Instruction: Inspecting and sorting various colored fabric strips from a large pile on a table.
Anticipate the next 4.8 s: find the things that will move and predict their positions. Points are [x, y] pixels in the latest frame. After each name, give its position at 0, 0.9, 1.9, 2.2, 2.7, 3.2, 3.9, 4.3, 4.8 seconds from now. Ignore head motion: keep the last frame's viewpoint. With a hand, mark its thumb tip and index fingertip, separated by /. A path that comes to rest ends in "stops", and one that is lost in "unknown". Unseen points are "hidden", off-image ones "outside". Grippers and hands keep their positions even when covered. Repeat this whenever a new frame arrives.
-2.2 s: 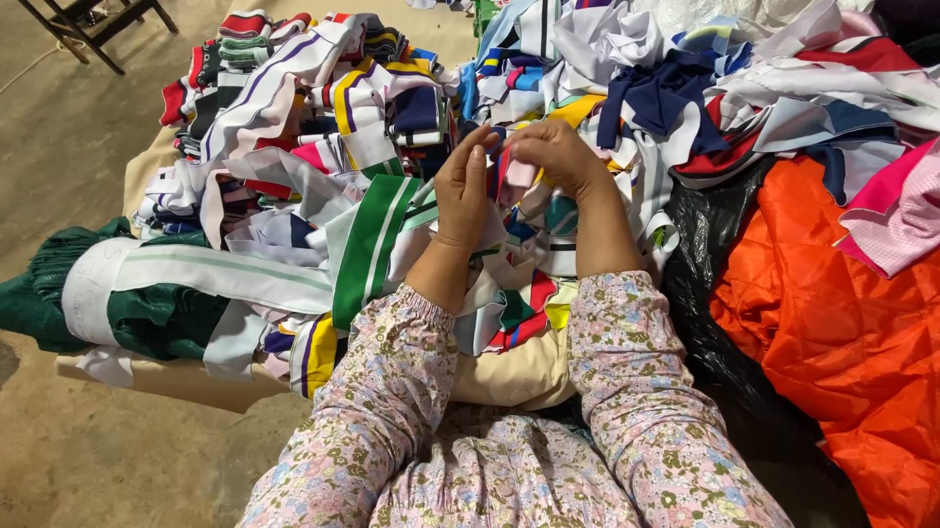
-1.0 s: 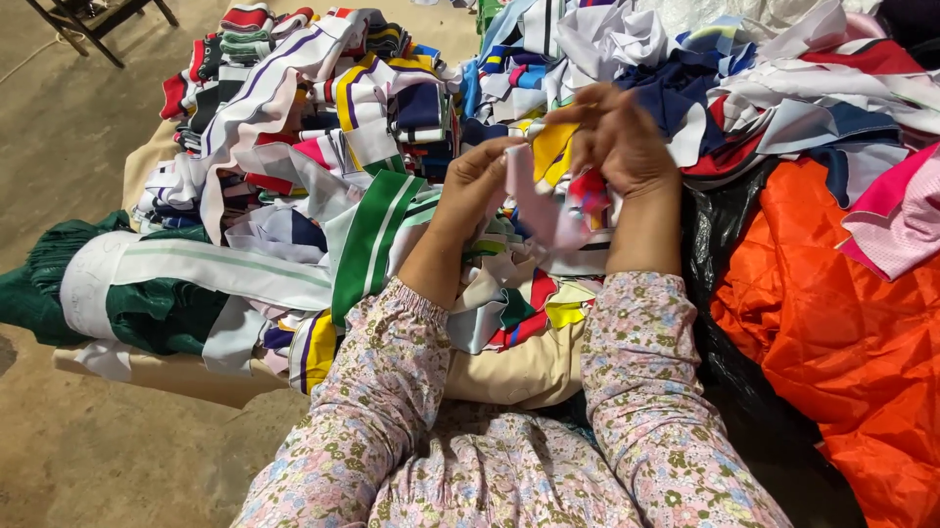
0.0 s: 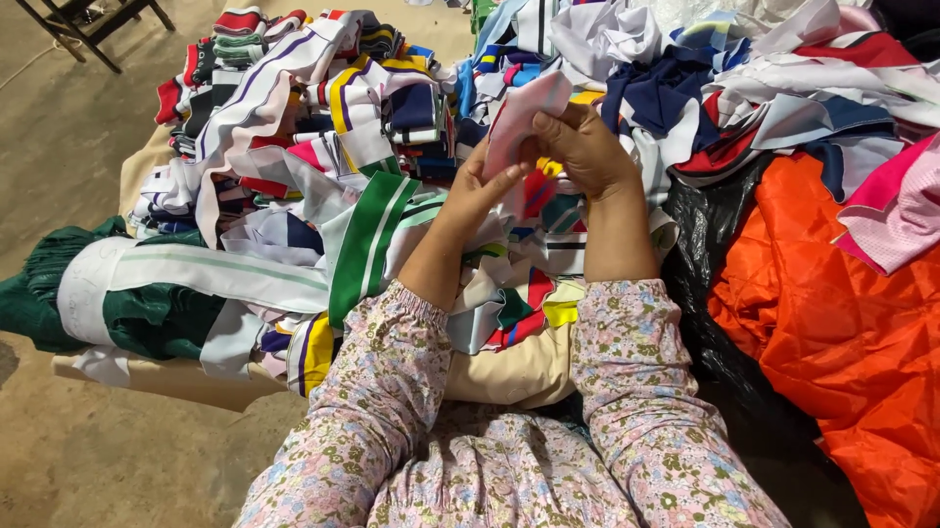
red fabric strip with blue stripe: [521, 132] [546, 142] [483, 162] [504, 156] [517, 147] [495, 170] [521, 125] [539, 120] [572, 119]
left hand: [523, 172]/[522, 133] [516, 172]/[523, 184] [480, 139]/[483, 114] [472, 138]/[520, 146] [508, 157]/[512, 157] [494, 151]/[512, 144] [514, 169]/[526, 150] [497, 160]/[512, 154] [514, 166]/[531, 141]
right hand: [534, 121]/[519, 125] [609, 79]/[590, 39] [480, 155]/[477, 133] [513, 111]/[510, 100] [536, 87]/[534, 70] [525, 100]/[511, 107] [533, 97]/[531, 63] [601, 62]/[590, 51] [623, 63]/[631, 63]

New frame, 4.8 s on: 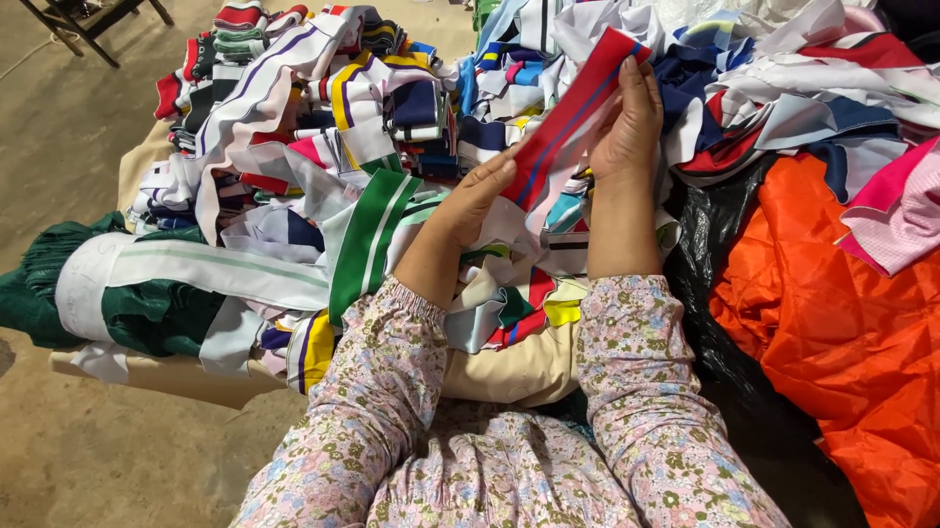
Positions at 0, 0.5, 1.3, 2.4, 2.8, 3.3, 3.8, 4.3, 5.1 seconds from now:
red fabric strip with blue stripe: [573, 117] [583, 129] [488, 135] [497, 131] [505, 138] [509, 140] [510, 155] [499, 151] [501, 152]
left hand: [515, 164]/[532, 140] [533, 191]/[538, 194] [472, 131]/[479, 117] [472, 134]/[477, 113] [480, 140]/[483, 117] [488, 157]/[468, 100] [508, 156]/[512, 129] [492, 147]/[494, 123] [496, 146]/[506, 136]
right hand: [625, 62]/[633, 62] [647, 61]/[661, 44] [506, 145]/[507, 141] [503, 146]/[507, 139] [511, 146]/[513, 135] [529, 127]/[523, 93] [533, 135]/[530, 112] [517, 121]/[513, 129] [514, 105]/[523, 102]

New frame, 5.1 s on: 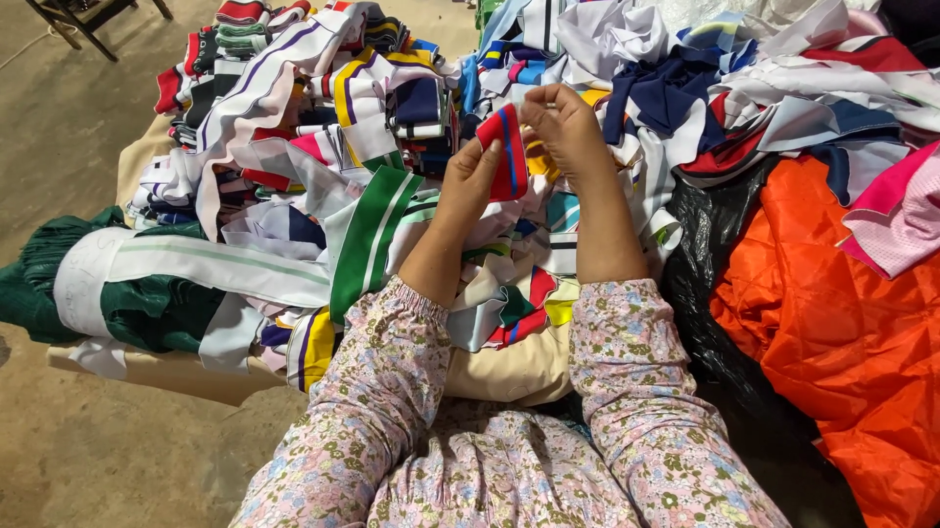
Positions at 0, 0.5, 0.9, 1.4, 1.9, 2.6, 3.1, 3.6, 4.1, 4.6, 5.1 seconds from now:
red fabric strip with blue stripe: [504, 151] [552, 150] [531, 160] [516, 175] [511, 192] [510, 191] [522, 166] [509, 177] [512, 189] [508, 170] [509, 151]
left hand: [498, 146]/[509, 136] [527, 198]/[540, 198] [521, 170]/[533, 150] [519, 164]/[523, 181] [486, 138]/[504, 158] [494, 140]/[504, 116] [516, 165]/[549, 172] [494, 143]/[531, 157] [494, 141]/[513, 147] [503, 145]/[505, 112] [502, 141]/[529, 165]
right hand: [518, 104]/[526, 102] [602, 70]/[606, 63] [557, 89]/[551, 71] [524, 109]/[515, 96] [503, 147]/[499, 137] [516, 128]/[501, 121] [535, 97]/[526, 86] [499, 126]/[497, 111] [526, 154]/[490, 133] [495, 140]/[490, 135] [515, 101]/[507, 91]

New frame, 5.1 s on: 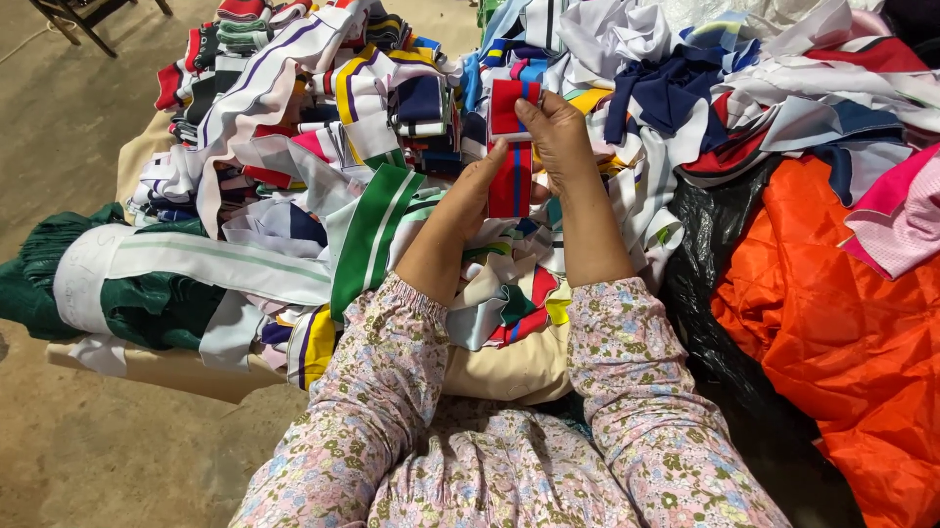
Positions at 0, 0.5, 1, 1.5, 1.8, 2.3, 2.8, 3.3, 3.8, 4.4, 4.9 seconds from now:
red fabric strip with blue stripe: [511, 150] [491, 163] [489, 155] [496, 140] [514, 119] [488, 121] stops
white fabric strip with yellow and purple stripes: [357, 88] [357, 88] [357, 88] [357, 88] [357, 88] [357, 88] [357, 88] [357, 88] [360, 84] [373, 84] [441, 140]
left hand: [504, 140]/[531, 164] [479, 140]/[504, 143] [486, 149]/[474, 118] [490, 148]/[450, 112] [471, 130]/[455, 99] [473, 132]/[450, 96] [478, 135]/[465, 111] [431, 128]/[418, 90] [387, 122]/[358, 93] [386, 126]/[357, 95] [491, 138]/[497, 111]
right hand: [517, 100]/[510, 90] [504, 168]/[485, 150] [522, 150]/[485, 128] [499, 130]/[505, 137] [529, 118]/[526, 110] [506, 127]/[512, 99] [490, 145]/[505, 102] [486, 139]/[489, 122] [485, 142]/[484, 134] [488, 141]/[480, 139] [521, 113]/[489, 108]

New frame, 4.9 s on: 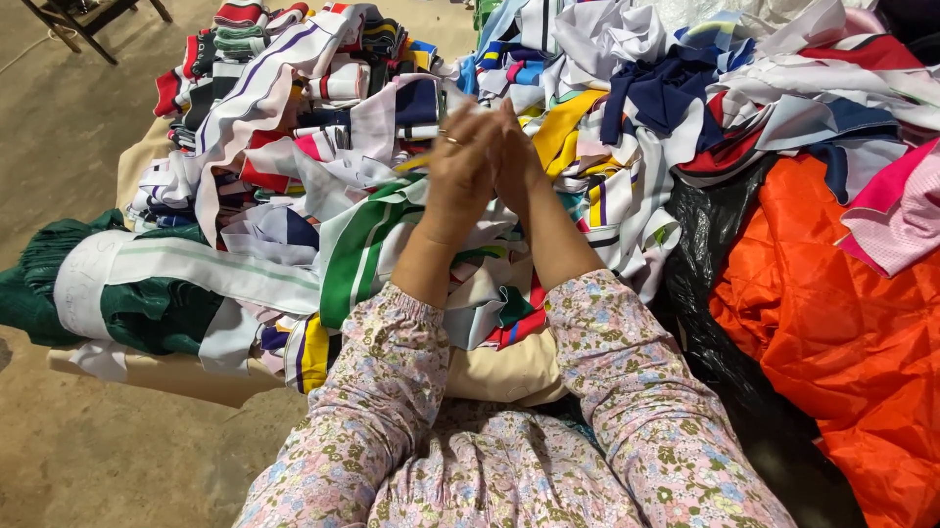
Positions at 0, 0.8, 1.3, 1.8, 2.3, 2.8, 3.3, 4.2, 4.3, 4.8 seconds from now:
white fabric strip with yellow and purple stripes: [438, 144] [528, 144] [494, 164] [491, 150] [546, 181] [497, 178] [510, 167] [468, 234] [470, 232] [538, 145]
left hand: [488, 141]/[494, 113] [515, 179]/[518, 188] [442, 176]/[491, 193] [484, 154]/[498, 155] [511, 231]/[514, 246] [479, 149]/[498, 154] [505, 185]/[517, 165] [471, 138]/[473, 113] [473, 138]/[473, 110] [496, 211]/[523, 197]
right hand: [518, 115]/[486, 111] [569, 79]/[551, 71] [597, 93]/[605, 71] [489, 127]/[481, 108] [578, 92]/[586, 61] [540, 106]/[509, 72] [533, 102]/[503, 106] [477, 144]/[477, 145] [476, 138]/[477, 138] [614, 71]/[600, 62]

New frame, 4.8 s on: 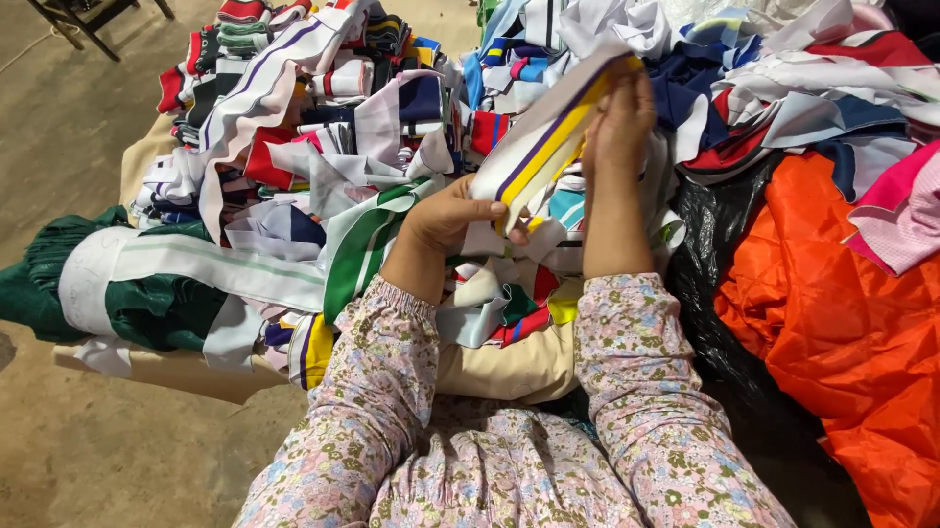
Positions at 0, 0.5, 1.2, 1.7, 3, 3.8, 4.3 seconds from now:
white fabric strip with yellow and purple stripes: [546, 144] [498, 205] [505, 175] [547, 155] [529, 154] [528, 154] [500, 185]
left hand: [503, 210]/[531, 196] [498, 161]/[521, 163] [504, 167]/[513, 175] [503, 209]/[507, 224] [468, 131]/[505, 161] [506, 178]/[523, 145] [472, 214]/[525, 189]
right hand: [624, 69]/[610, 60] [578, 93]/[595, 69] [510, 118]/[506, 122] [618, 85]/[610, 84] [529, 112]/[519, 113] [563, 85]/[550, 71] [569, 84]/[547, 74]

